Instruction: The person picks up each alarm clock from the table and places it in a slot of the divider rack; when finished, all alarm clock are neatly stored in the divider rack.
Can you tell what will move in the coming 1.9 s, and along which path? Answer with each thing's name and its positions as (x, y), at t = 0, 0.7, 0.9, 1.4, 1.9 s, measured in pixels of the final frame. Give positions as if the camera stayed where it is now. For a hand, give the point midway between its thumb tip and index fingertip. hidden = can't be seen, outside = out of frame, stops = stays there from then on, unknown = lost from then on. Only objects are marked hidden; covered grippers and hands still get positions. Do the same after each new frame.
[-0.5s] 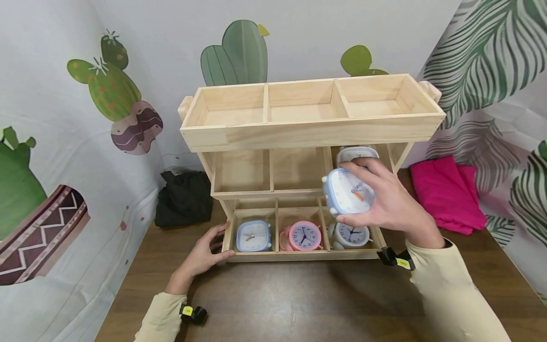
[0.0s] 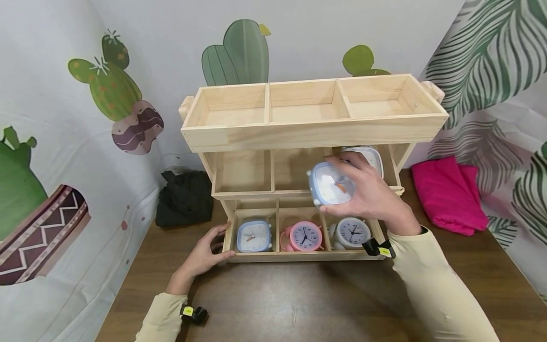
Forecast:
light blue square alarm clock: (332, 185) (313, 171) (307, 168) (297, 166) (296, 167)
right hand: (325, 187) (306, 171) (297, 166) (288, 163) (289, 166)

